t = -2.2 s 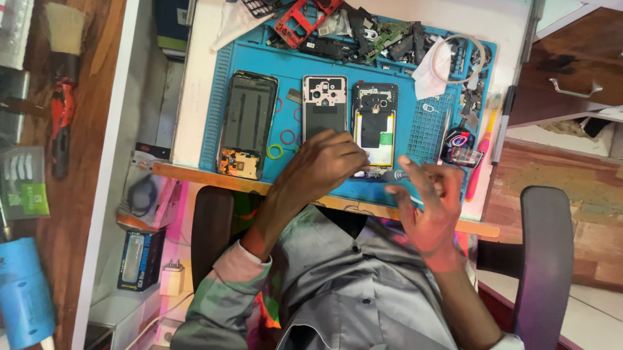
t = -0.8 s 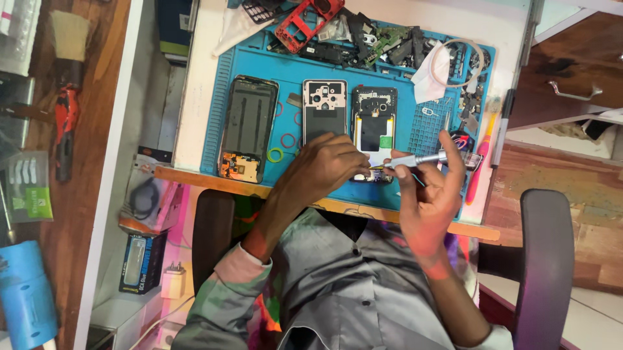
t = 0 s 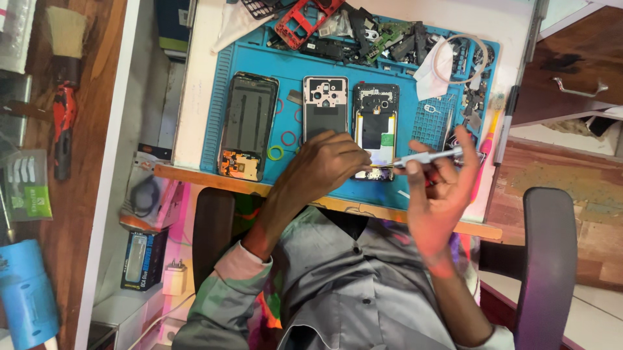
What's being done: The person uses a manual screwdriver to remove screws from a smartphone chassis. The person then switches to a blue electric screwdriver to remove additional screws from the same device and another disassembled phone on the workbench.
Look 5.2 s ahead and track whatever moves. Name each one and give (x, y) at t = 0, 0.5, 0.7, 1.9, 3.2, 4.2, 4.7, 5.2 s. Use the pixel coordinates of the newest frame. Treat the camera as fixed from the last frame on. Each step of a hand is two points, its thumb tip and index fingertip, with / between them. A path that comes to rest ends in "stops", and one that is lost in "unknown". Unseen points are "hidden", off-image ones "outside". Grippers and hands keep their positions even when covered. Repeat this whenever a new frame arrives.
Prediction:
silver manual screwdriver: (424, 157) (423, 154) (423, 154) (405, 170) (410, 162) stops
left hand: (366, 170)/(364, 163) (365, 171)/(366, 162) (365, 171)/(366, 162) (360, 168)/(363, 163) (356, 166)/(362, 158) (354, 164)/(357, 158) (358, 167)/(352, 160) (349, 164)/(349, 159)
right hand: (413, 162)/(458, 133) (408, 155)/(444, 124) (407, 155)/(442, 124) (417, 180)/(408, 155) (405, 171)/(419, 146) (398, 169)/(434, 130) (393, 172)/(428, 130) (391, 173)/(430, 131)

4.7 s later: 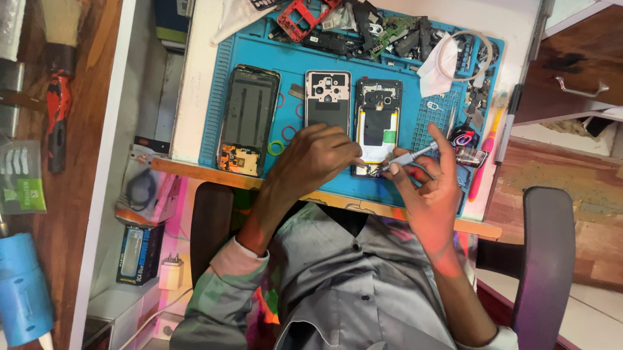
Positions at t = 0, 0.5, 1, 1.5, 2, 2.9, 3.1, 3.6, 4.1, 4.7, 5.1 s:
silver manual screwdriver: (411, 157) (411, 158) (381, 179) (387, 177) (383, 177) (388, 174) (388, 175) (380, 177) (383, 179) (385, 174) (409, 157)
left hand: (359, 163)/(353, 156) (350, 160)/(350, 155) (344, 156)/(344, 151) (337, 155)/(338, 152) (337, 153)/(338, 150) (337, 155)/(334, 153) (338, 155)/(336, 153) (337, 155)/(333, 154) (331, 147)/(323, 144) (349, 167)/(333, 156) (354, 170)/(340, 157)
right hand: (394, 168)/(430, 126) (392, 169)/(432, 127) (377, 185)/(384, 168) (397, 185)/(389, 163) (396, 183)/(386, 162) (402, 184)/(393, 156) (387, 182)/(398, 159) (393, 187)/(378, 169) (387, 184)/(387, 164) (384, 180)/(392, 152) (394, 165)/(445, 126)

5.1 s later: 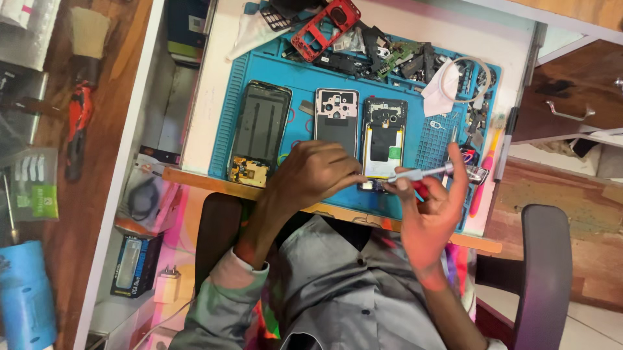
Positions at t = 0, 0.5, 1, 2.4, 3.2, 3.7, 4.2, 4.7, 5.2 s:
silver manual screwdriver: (417, 174) (418, 172) (418, 170) (403, 160) (398, 161) (397, 161) (394, 166) (379, 177) (374, 183)
left hand: (364, 184)/(351, 171) (368, 189)/(360, 176) (370, 189)/(360, 178) (341, 163)/(338, 158) (341, 160)/(336, 155) (342, 162)/(335, 156) stops
right hand: (402, 180)/(451, 145) (403, 177)/(454, 145) (400, 176)/(451, 145) (393, 170)/(424, 128) (385, 175)/(415, 131) (383, 175)/(415, 132) (381, 179)/(415, 136) (371, 188)/(386, 156) (391, 199)/(372, 171)

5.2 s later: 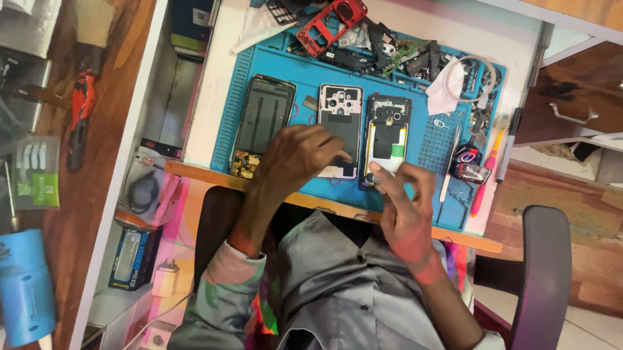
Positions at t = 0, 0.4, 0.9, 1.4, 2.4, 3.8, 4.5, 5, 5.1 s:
silver manual screwdriver: (376, 179) (377, 179) (377, 174) (376, 173) (395, 163) (403, 167) (398, 166) stops
left hand: (344, 156)/(333, 152) (341, 152)/(341, 147) (349, 159)/(342, 153) (351, 169)/(335, 163) (360, 177)/(346, 168) (347, 171)/(339, 162) (346, 169)/(342, 164) (352, 183)/(348, 177) (352, 187)/(351, 183)
right hand: (391, 196)/(374, 166) (383, 185)/(382, 165) (390, 186)/(378, 163) (387, 179)/(378, 152) (383, 171)/(426, 137) (394, 174)/(428, 140) (386, 173)/(418, 136) stops

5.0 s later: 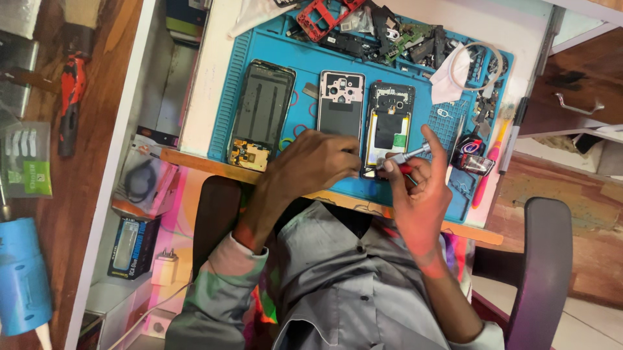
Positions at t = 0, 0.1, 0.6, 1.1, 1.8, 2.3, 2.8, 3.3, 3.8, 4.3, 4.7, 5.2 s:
silver manual screwdriver: (403, 157) (402, 157) (407, 161) (401, 161) (401, 162) (380, 174) (383, 175) (388, 173) (421, 165) (459, 157) (454, 166) (454, 166)
pink and black phone back cover: (341, 112) (341, 112) (341, 112) (341, 112) (341, 112) (341, 112) (341, 112) (341, 112) (344, 113) (351, 87) (366, 100) (402, 121)
left hand: (356, 175)/(353, 169) (356, 179)/(355, 175) (355, 184)/(353, 179) (350, 188)/(356, 178) (351, 185)/(354, 180) (350, 182)/(353, 176) (347, 170)/(347, 160) (349, 130)/(312, 95) (352, 128)/(323, 102) (344, 108)/(326, 79) (347, 117)/(337, 87) (318, 102)/(311, 104)
right hand: (389, 165)/(424, 127) (389, 165)/(424, 129) (393, 166)/(433, 132) (388, 167)/(424, 132) (386, 168)/(424, 134) (383, 180)/(382, 158) (394, 185)/(384, 156) (384, 185)/(395, 159) (394, 187)/(380, 169) (440, 155)/(460, 122) (424, 143)/(434, 121) (404, 148)/(410, 157)

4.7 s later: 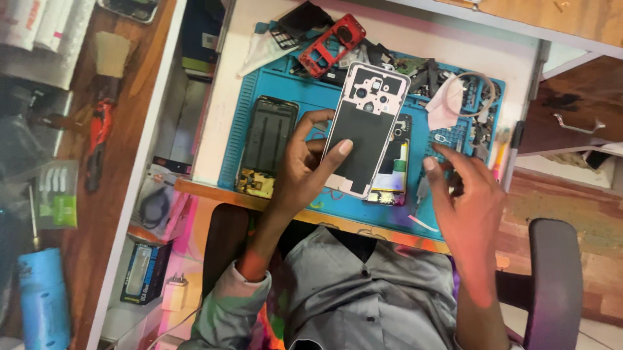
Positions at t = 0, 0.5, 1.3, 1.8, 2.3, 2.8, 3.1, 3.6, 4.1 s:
pink and black phone back cover: (363, 131) (398, 150) (351, 150) (273, 121) (208, 125) (229, 134) (254, 128) (272, 105) (365, 182)
blue electric screwdriver: (44, 298) (44, 298) (44, 298) (44, 298) (44, 298) (44, 298) (44, 298) (102, 252) (205, 232)
left hand: (347, 146)/(337, 117) (320, 132)/(313, 134) (350, 144)/(362, 121) (264, 114)/(259, 86) (178, 109)/(186, 68) (241, 111)/(234, 77) (251, 105)/(257, 80) (277, 143)/(290, 125) (377, 204)/(386, 202)
right hand: (422, 168)/(431, 148) (403, 174)/(409, 182) (364, 165)/(363, 159) (532, 165)/(545, 151) (513, 155)/(526, 148) (312, 200)/(314, 183) (160, 256)/(160, 214) (89, 285)/(83, 210) (220, 273)/(242, 214)

